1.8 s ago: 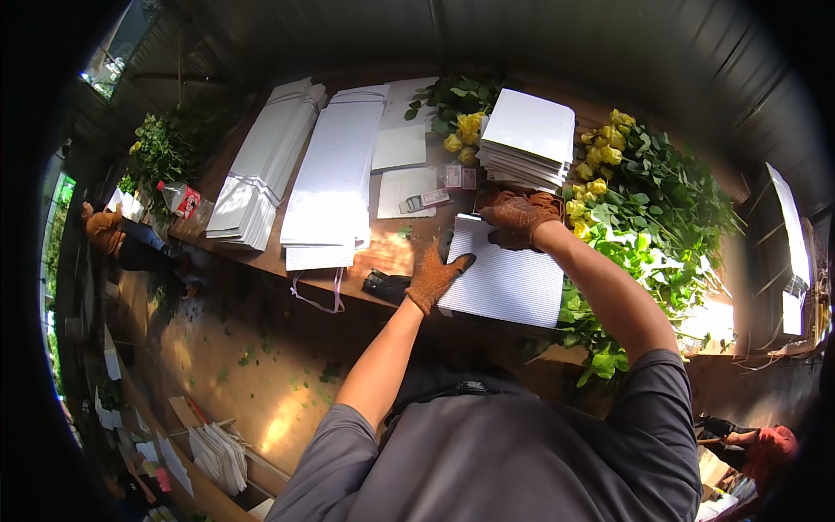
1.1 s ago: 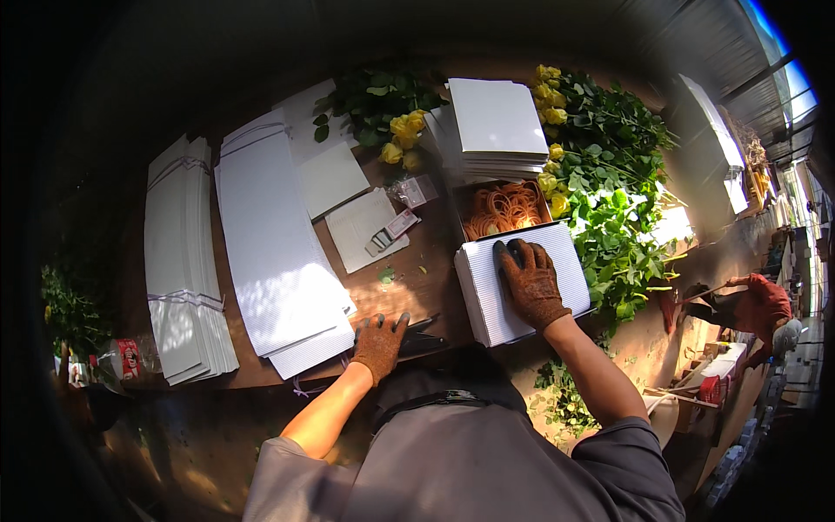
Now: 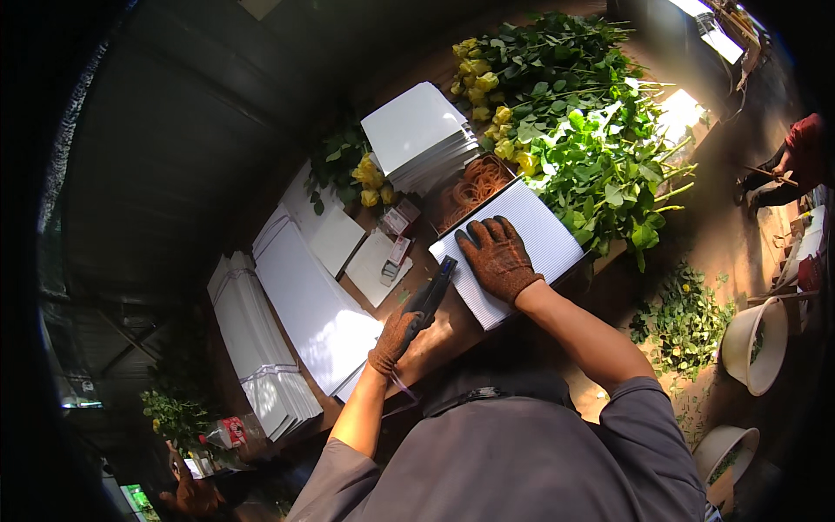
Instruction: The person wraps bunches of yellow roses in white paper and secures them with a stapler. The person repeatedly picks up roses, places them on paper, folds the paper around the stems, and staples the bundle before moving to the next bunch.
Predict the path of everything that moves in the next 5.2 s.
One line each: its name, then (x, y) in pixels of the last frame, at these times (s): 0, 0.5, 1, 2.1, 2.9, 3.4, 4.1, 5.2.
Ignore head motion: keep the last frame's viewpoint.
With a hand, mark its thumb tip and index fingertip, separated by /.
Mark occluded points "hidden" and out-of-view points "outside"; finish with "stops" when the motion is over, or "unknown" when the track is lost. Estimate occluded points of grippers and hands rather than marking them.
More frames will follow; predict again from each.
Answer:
black stapler: (432, 292) (433, 277) (461, 360) (421, 336) (407, 288) (425, 351) (540, 176) (381, 295)
left hand: (421, 312)/(427, 296) (436, 305)/(438, 286) (438, 327)/(435, 275) (442, 246)/(468, 227) (443, 249)/(467, 229) (438, 259)/(454, 234) (536, 264)/(519, 218) (417, 300)/(407, 292)
right hand: (474, 255)/(462, 236) (477, 264)/(472, 238) (467, 365)/(456, 349) (435, 326)/(420, 323) (423, 266)/(414, 269) (443, 374)/(437, 353) (572, 195)/(565, 187) (494, 210)/(490, 205)

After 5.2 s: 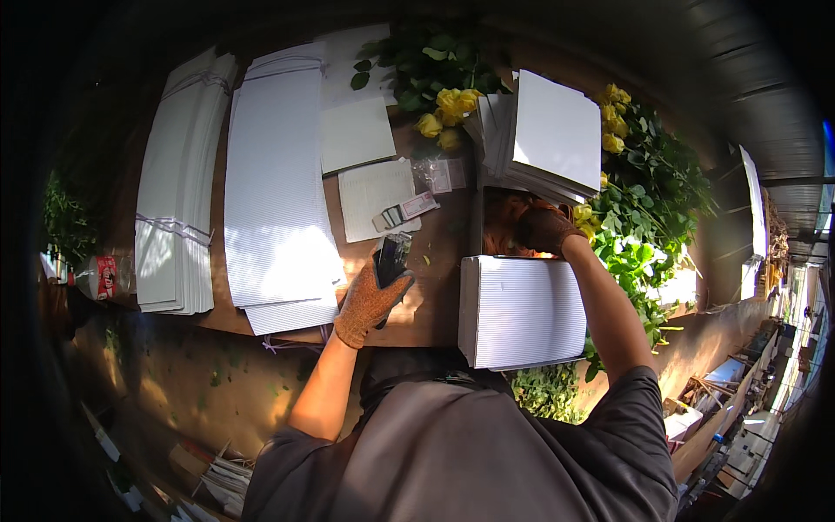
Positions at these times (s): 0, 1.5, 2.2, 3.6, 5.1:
black stapler: (390, 261) hidden (579, 351) hidden hidden
orange rubber band: hidden (578, 238) (635, 297) hidden hidden
left hand: (411, 279)/(401, 259) (563, 238)/(556, 220) (630, 316)/(625, 285) (615, 276)/(614, 269) (637, 296)/(620, 264)
right hand: (522, 239)/(519, 229) (600, 257)/(581, 245) (647, 309)/(624, 303) (595, 361)/(584, 356) (628, 305)/(617, 301)

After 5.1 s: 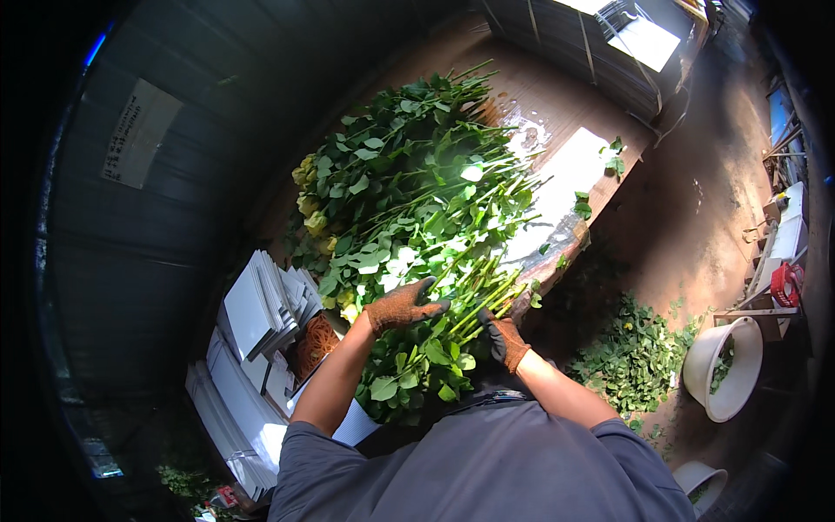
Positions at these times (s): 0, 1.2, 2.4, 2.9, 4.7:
bunch of yellow roses wrapped in white corrugated paper: (388, 378) (389, 389) (366, 386) stops
left hand: (442, 309)/(432, 281) (480, 330)/(467, 292) (484, 344)/(457, 279) (477, 331)/(451, 297) (462, 321)/(439, 296)
right hand: (479, 305)/(471, 309) (482, 351)/(472, 336) (477, 330)/(470, 328) (487, 354)/(488, 335) (481, 319)/(478, 321)

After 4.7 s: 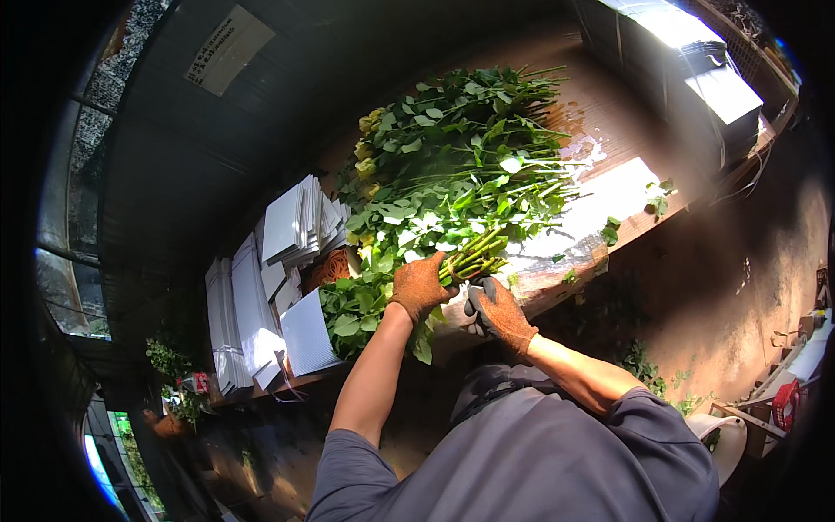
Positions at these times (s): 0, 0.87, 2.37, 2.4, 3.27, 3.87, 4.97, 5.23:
black stapler: hidden hidden hidden hidden (302, 331) (288, 300) (469, 233) (464, 229)
bunch of yellow roses wrapped in white corrugated paper: (350, 311) (354, 310) (361, 309) (359, 305) (538, 257) (440, 287) (478, 287) (479, 286)
left hand: (455, 291)/(445, 262) (459, 291)/(455, 258) (278, 346)/(278, 342) (270, 343)/(271, 336) (320, 326)/(301, 315) (307, 312)/(279, 297) (445, 258)/(442, 263) (447, 257)/(445, 258)
right hand: (470, 294)/(468, 296) (490, 281)/(493, 288) (496, 248)/(488, 246) (513, 242)/(499, 237) (627, 245)/(631, 234) (419, 253)/(416, 219) (481, 209)/(460, 214) (469, 207)/(453, 217)

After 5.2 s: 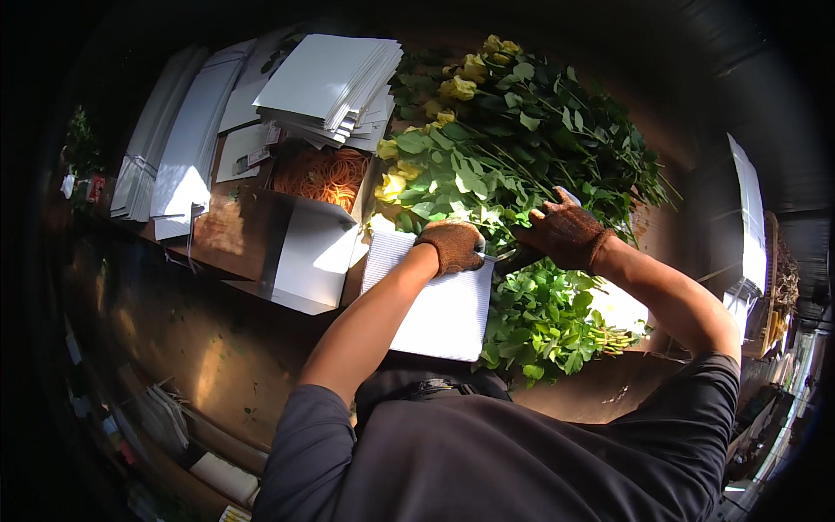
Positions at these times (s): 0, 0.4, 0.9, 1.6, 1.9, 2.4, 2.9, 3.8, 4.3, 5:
black stapler: (518, 253) (511, 253) (514, 354) (506, 362) (500, 344) (504, 363) (511, 373) (495, 357) (488, 341) (509, 372)
left hand: (477, 261)/(469, 255) (477, 257)/(473, 253) (491, 271)/(483, 247) (463, 335)/(470, 330) (465, 336)/(472, 333) (462, 344)/(471, 340) (497, 341)/(526, 292) (459, 338)/(468, 332) (463, 336)/(468, 334) (495, 337)/(532, 287)
right hand: (541, 241)/(516, 232) (530, 242)/(533, 235) (528, 370)/(528, 347) (496, 392)/(503, 377) (482, 366)/(492, 366) (495, 383)/(503, 380) (522, 353)/(509, 351) (482, 385)/(489, 375) (481, 371)/(484, 364) (522, 357)/(507, 354)

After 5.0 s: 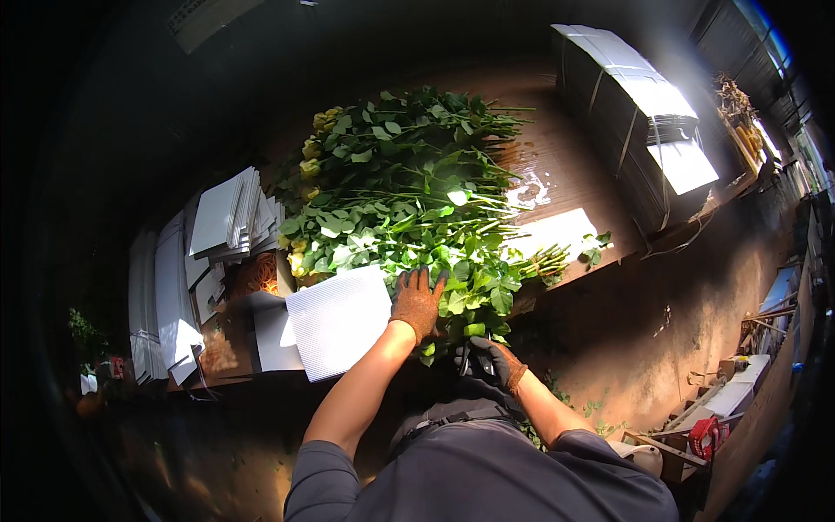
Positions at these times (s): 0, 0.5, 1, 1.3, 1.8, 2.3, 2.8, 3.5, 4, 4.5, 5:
black stapler: (475, 358) (380, 388) (223, 415) (181, 424) (229, 359) hidden hidden hidden (224, 342) stops
bunch of yellow roses wrapped in white corrugated paper: (397, 308) (373, 329) (217, 496) outside outside outside outside hidden outside hidden hidden
left hand: (438, 333)/(442, 275) (424, 345)/(409, 283) (215, 494)/(203, 460) outside/(216, 509) outside outside unknown
right hand: (477, 338)/(465, 344) (480, 375)/(472, 362) (260, 410)/(254, 386) (199, 388)/(208, 378) (224, 336)/(224, 320) (211, 469)/(221, 464) outside outside outside (215, 418)/(205, 400) (248, 365)/(251, 359)

